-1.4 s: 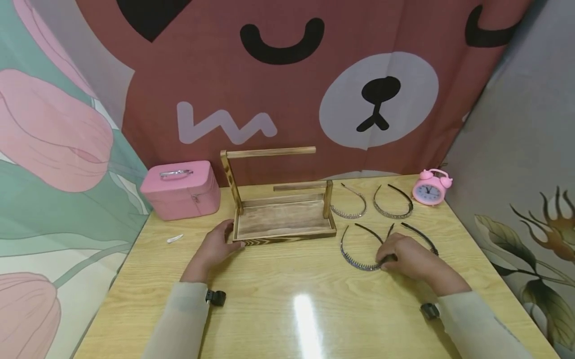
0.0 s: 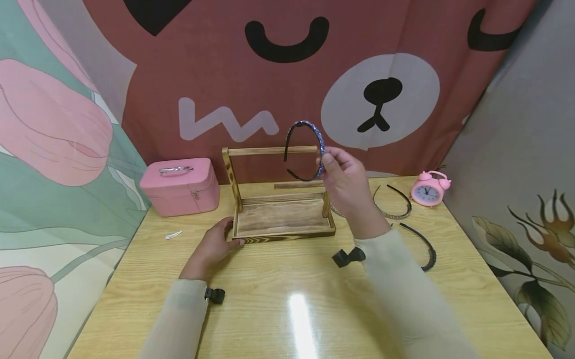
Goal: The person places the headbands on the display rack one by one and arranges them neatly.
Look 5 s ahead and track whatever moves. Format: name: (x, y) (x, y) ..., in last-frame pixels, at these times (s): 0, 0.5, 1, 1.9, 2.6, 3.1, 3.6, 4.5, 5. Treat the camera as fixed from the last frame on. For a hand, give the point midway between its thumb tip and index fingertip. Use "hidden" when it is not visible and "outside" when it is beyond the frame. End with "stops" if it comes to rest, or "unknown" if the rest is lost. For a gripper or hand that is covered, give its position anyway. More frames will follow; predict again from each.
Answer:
blue rhinestone headband: (315, 130) (265, 111) (247, 126) (233, 150) (229, 152) (226, 156) stops
dark navy toothed headband: (429, 264) (429, 264) (429, 264) (429, 264) (429, 264) (429, 264) (429, 264) (408, 260) (406, 258)
right hand: (324, 155) (270, 129) (248, 139) (233, 158) (232, 159) (261, 173) (362, 226) (420, 268) (420, 267)

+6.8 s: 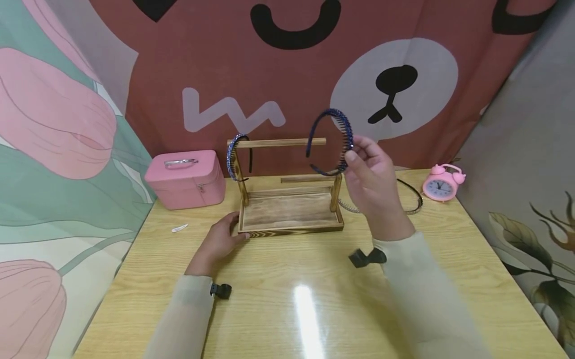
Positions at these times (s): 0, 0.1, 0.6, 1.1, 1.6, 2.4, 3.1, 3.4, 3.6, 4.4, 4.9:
dark navy toothed headband: (344, 121) (326, 111) (274, 97) (252, 130) (245, 143) (243, 144) (245, 149) stops
thin pink beaded headband: (350, 209) (350, 209) (350, 209) (350, 209) (350, 209) (350, 209) (350, 209) (350, 209) (350, 209) (357, 207) (368, 180)
right hand: (349, 145) (331, 136) (274, 115) (250, 144) (242, 154) (243, 157) (259, 161) (302, 192) (345, 205) (367, 207) (376, 190)

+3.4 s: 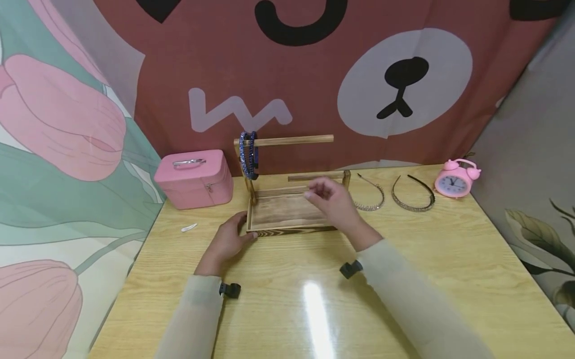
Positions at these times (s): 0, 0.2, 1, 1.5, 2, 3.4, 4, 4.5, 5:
thin pink beaded headband: (369, 208) (369, 208) (365, 207) (376, 180) (388, 155) (278, 107) (259, 142) stops
right hand: (309, 191) (353, 203) (376, 204) (385, 187) (396, 160) (285, 115) (266, 145) (261, 148) (263, 149)

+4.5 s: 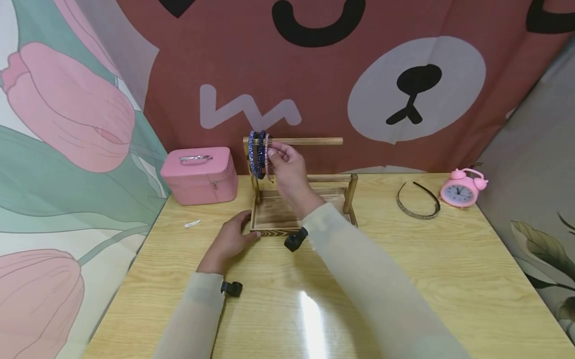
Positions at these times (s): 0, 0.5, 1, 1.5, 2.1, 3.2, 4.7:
brown rhinestone toothed headband: (421, 216) (421, 216) (421, 216) (420, 213) (425, 216) (414, 165) (302, 128)
right hand: (270, 147) (272, 148) (308, 176) (409, 210) (433, 215) (414, 184) (294, 138)

